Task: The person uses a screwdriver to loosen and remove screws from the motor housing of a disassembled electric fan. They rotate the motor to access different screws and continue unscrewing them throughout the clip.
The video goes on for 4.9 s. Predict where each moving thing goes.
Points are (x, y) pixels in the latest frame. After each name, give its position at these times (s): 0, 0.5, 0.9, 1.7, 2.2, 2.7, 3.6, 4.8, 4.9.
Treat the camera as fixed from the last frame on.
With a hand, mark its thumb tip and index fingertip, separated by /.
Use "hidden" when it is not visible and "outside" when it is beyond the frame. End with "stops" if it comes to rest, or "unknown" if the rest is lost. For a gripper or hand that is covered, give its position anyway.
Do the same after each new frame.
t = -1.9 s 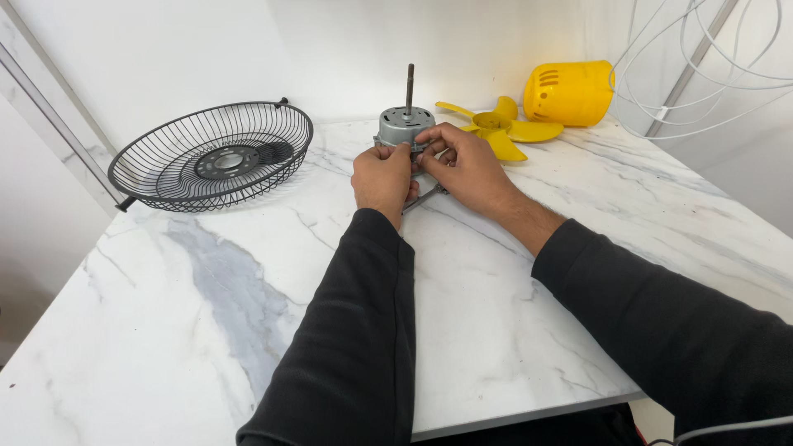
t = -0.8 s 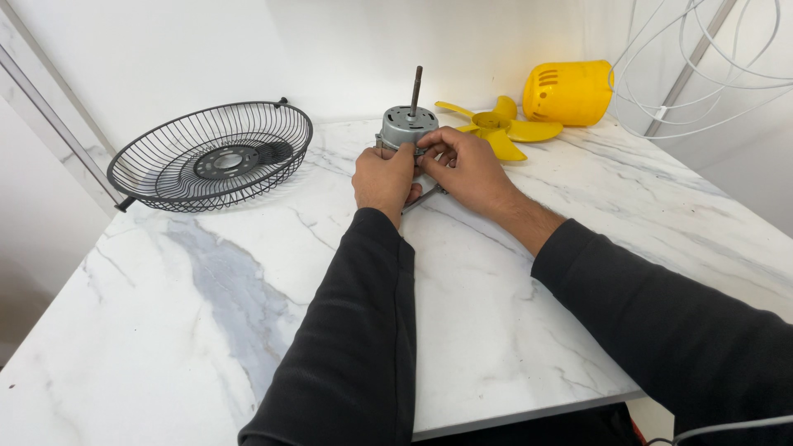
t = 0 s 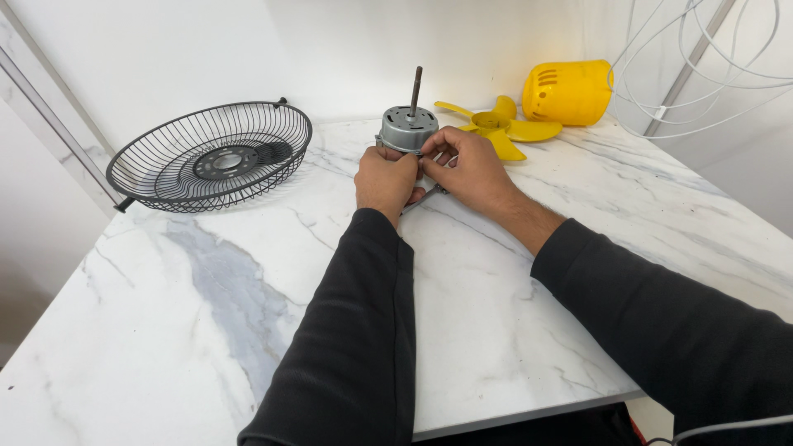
left hand: (415, 159)/(405, 160) (421, 164)/(402, 159) (422, 167)/(401, 162) (416, 170)/(391, 159) (418, 170)/(394, 159) (420, 175)/(399, 160) (411, 171)/(394, 162) stops

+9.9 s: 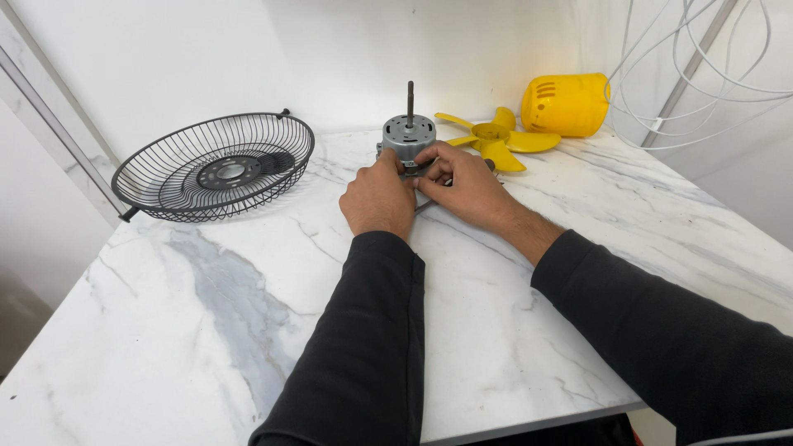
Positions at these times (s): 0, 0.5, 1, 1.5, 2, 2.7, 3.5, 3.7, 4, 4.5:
left hand: (413, 184)/(397, 175) (412, 187)/(399, 172) (417, 184)/(393, 167) (435, 181)/(377, 125) (431, 180)/(385, 144) (430, 184)/(378, 130) (424, 181)/(379, 134) (425, 183)/(379, 139) (417, 185)/(380, 136) (386, 175)/(368, 157)
right hand: (419, 184)/(420, 167) (418, 182)/(421, 172) (420, 181)/(424, 173) (433, 170)/(434, 156) (433, 175)/(434, 159) (429, 179)/(441, 171) (427, 175)/(436, 160) (425, 179)/(439, 179) (452, 165)/(446, 153) (466, 165)/(476, 153)

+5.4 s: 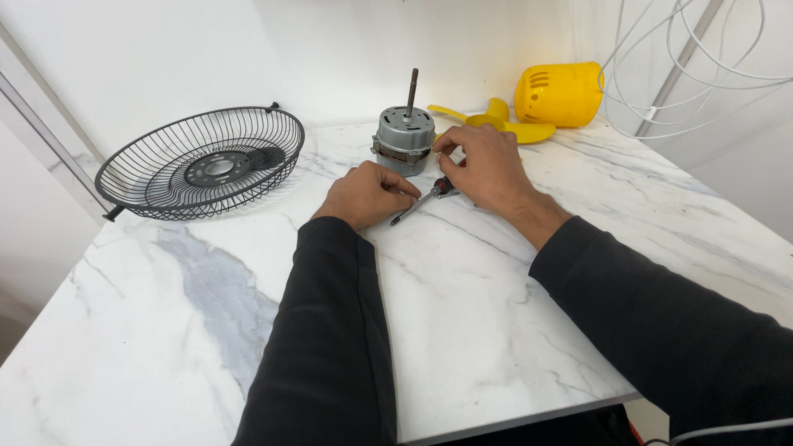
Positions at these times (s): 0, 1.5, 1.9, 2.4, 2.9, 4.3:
left hand: (411, 204)/(413, 198) (389, 147)/(391, 157) (387, 133)/(397, 139) (359, 128)/(370, 127) (366, 130)/(375, 132) (384, 138)/(384, 141)
right hand: (442, 164)/(440, 157) (424, 187)/(410, 157) (421, 181)/(414, 158) (412, 173)/(404, 140) (411, 178)/(425, 131) (415, 167)/(420, 139)

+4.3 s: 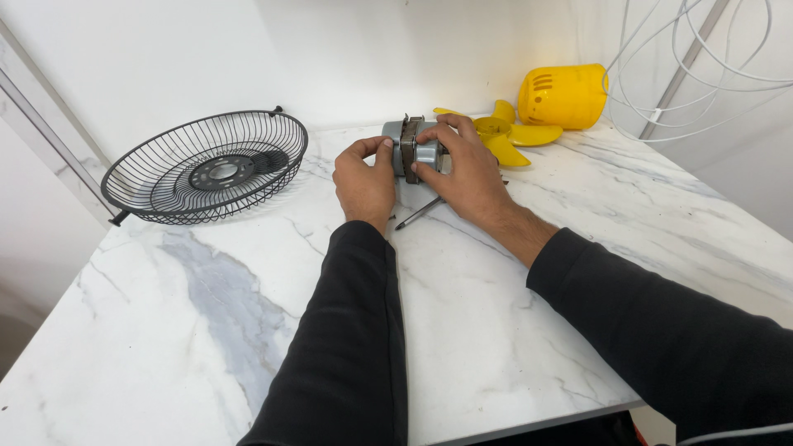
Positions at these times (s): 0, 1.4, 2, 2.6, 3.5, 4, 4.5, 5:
left hand: (386, 141)/(386, 144) (388, 146)/(380, 141) (387, 151)/(378, 143) (377, 154)/(382, 147) (376, 164)/(380, 138) (374, 165)/(381, 138) (390, 160)/(382, 132) (417, 149)/(388, 124)
right hand: (417, 170)/(422, 142) (420, 158)/(422, 143) (421, 160)/(422, 144) (425, 160)/(427, 136) (403, 211)/(401, 207) (411, 217)/(405, 206) (412, 214)/(407, 210) (418, 213)/(414, 208)

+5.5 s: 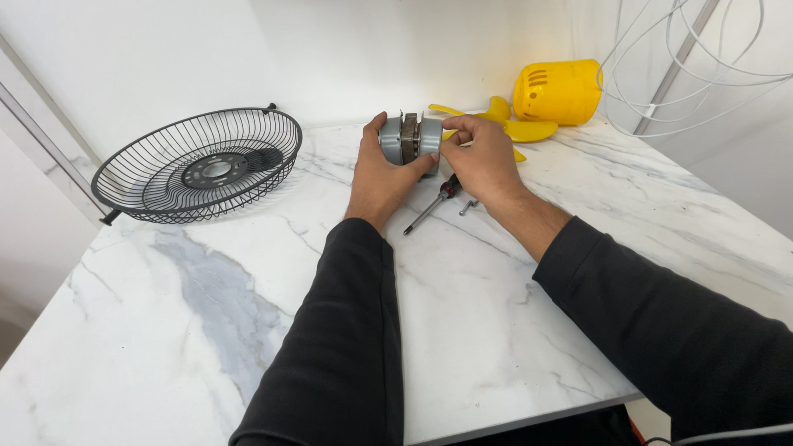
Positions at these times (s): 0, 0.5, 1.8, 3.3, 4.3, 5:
left hand: (435, 159)/(380, 115) (438, 163)/(388, 121) (435, 170)/(384, 112) (440, 188)/(398, 132) (430, 186)/(401, 121) (428, 183)/(392, 120)
right hand: (445, 146)/(444, 127) (440, 147)/(438, 125) (437, 155)/(432, 129) (444, 155)/(437, 133) (440, 161)/(422, 121) (435, 127)/(417, 119)

